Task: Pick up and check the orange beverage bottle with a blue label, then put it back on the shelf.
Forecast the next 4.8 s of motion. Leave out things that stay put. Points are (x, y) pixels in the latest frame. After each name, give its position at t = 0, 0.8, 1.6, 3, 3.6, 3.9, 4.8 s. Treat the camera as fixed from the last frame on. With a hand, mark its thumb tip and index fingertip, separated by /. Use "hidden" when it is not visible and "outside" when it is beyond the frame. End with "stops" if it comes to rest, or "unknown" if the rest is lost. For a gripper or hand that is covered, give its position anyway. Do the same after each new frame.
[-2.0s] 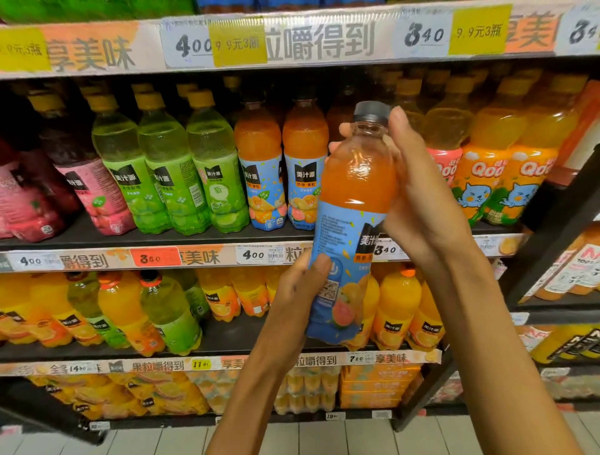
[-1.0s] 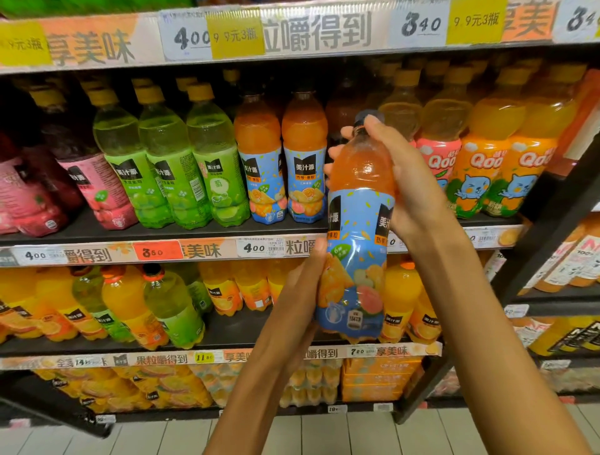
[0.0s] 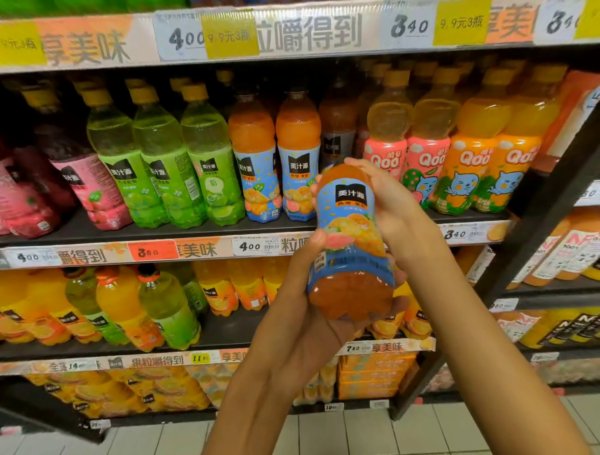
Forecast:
orange drink bottle with blue label: (350, 235) (355, 215) (368, 224) (355, 217) (350, 204) (358, 209) (373, 217)
left hand: (347, 236)/(374, 250) (368, 273)/(358, 237) (371, 292)/(351, 231) (385, 266)/(363, 260) (379, 274)/(356, 249) (375, 278)/(356, 237) (371, 281)/(362, 237)
right hand: (339, 161)/(318, 179) (378, 128)/(356, 124) (408, 132)/(339, 126) (365, 134)/(340, 146) (368, 132)/(341, 132) (370, 148)/(351, 123) (384, 139)/(353, 126)

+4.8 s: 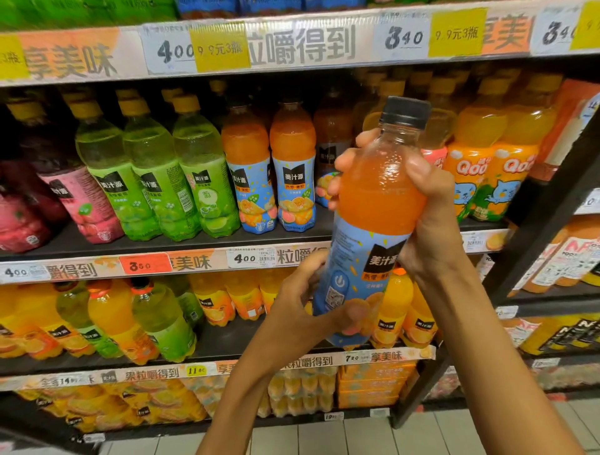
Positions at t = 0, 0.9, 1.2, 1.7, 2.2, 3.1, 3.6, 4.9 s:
orange drink bottle with blue label: (369, 235) (364, 242) (355, 230) (351, 227) (355, 229) (349, 240) (346, 225) (346, 225)
left hand: (368, 302)/(359, 253) (371, 303)/(364, 282) (345, 275)/(354, 262) (320, 250)/(358, 258) (333, 252)/(384, 280) (345, 251)/(383, 242) (373, 281)/(364, 261) (352, 287)/(339, 239)
right hand: (380, 157)/(348, 141) (384, 158)/(333, 149) (368, 149)/(341, 146) (356, 144)/(329, 143) (352, 135)/(324, 147) (335, 173)/(313, 199) (333, 167)/(329, 167) (341, 168)/(333, 149)

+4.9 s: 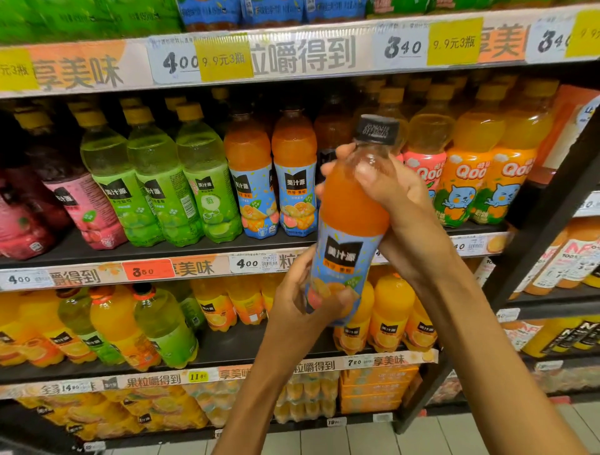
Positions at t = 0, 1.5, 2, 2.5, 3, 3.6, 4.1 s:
orange drink bottle with blue label: (349, 230) (343, 224) (343, 230) (347, 249) (344, 231) (342, 241) (352, 249)
left hand: (355, 291)/(341, 243) (307, 249)/(364, 262) (331, 248)/(366, 260) (346, 256)/(370, 252) (360, 289)/(354, 261) (356, 286)/(333, 244) (368, 313)/(356, 261)
right hand: (344, 174)/(335, 155) (356, 133)/(320, 144) (348, 144)/(326, 158) (333, 183)/(315, 205) (341, 179)/(326, 170) (341, 246)/(326, 176) (373, 148)/(333, 147)

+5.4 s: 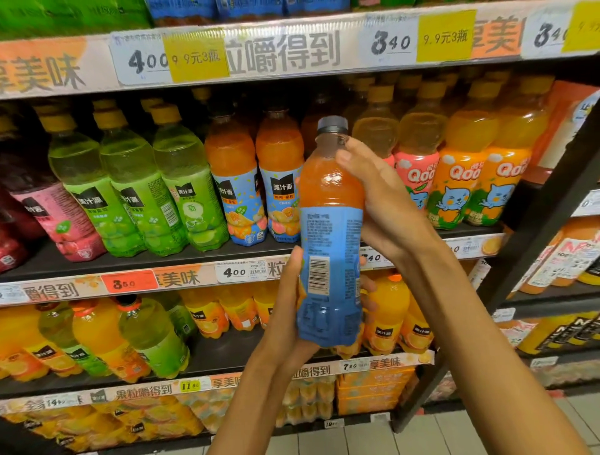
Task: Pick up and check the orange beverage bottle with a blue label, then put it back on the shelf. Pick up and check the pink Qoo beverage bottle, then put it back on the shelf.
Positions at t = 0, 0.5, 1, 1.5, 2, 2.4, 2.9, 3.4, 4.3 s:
orange drink bottle with blue label: (331, 233) (338, 196) (346, 182) (332, 184) (332, 177) (327, 173) stops
pink Qoo bottle with yellow cap: (375, 148) (375, 148) (375, 148) (375, 148) (375, 148) (375, 148) (375, 148) (387, 154) (401, 265)
left hand: (312, 248)/(365, 261) (353, 244)/(329, 216) (350, 245)/(338, 210) (347, 231)/(309, 205) (341, 236)/(309, 210) (339, 230)/(308, 209) (338, 232)/(310, 207) (375, 230)/(347, 197) (409, 318)/(394, 289)
right hand: (331, 155)/(316, 138) (334, 133)/(334, 120) (343, 120)/(338, 106) (319, 158)/(344, 118) (321, 160)/(347, 121) (329, 162)/(348, 131) (355, 140)/(382, 120) (365, 158)/(397, 116) (390, 155)/(368, 167)

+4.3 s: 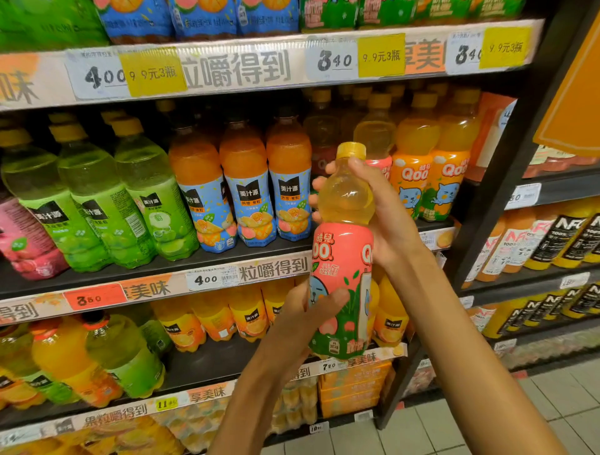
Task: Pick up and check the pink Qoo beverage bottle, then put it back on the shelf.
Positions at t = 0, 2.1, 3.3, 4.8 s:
pink Qoo bottle with yellow cap: (342, 253) (473, 296) (470, 226) (430, 235)
left hand: (361, 303)/(356, 282) (457, 288)/(471, 284) (404, 298)/(372, 238) (377, 245)/(391, 249)
right hand: (341, 160)/(322, 171) (371, 192)/(357, 212) (419, 218)/(402, 154) (370, 147)/(362, 164)

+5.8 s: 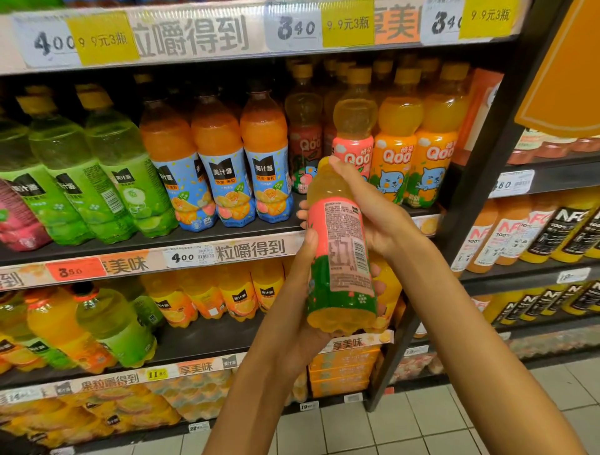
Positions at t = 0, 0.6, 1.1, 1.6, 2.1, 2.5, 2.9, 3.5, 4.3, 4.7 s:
pink Qoo bottle with yellow cap: (337, 244) (350, 219) (345, 212) (355, 225) (351, 213) (342, 208) (344, 206) (347, 221) (345, 205) (343, 195)
left hand: (318, 237)/(368, 250) (348, 253)/(371, 245) (362, 274)/(335, 214) (351, 282)/(346, 250) (339, 247)/(360, 238) (358, 247)/(364, 240) (337, 236)/(365, 231) (319, 243)/(369, 241) (335, 262)/(366, 245) (317, 233)/(346, 229)
right hand: (322, 158)/(307, 188) (353, 125)/(332, 136) (332, 186)/(328, 135) (356, 175)/(328, 131) (344, 139)/(329, 128) (345, 126)/(330, 124) (352, 124)/(329, 124) (355, 119)/(326, 133) (379, 108)/(323, 113) (344, 108)/(328, 120)

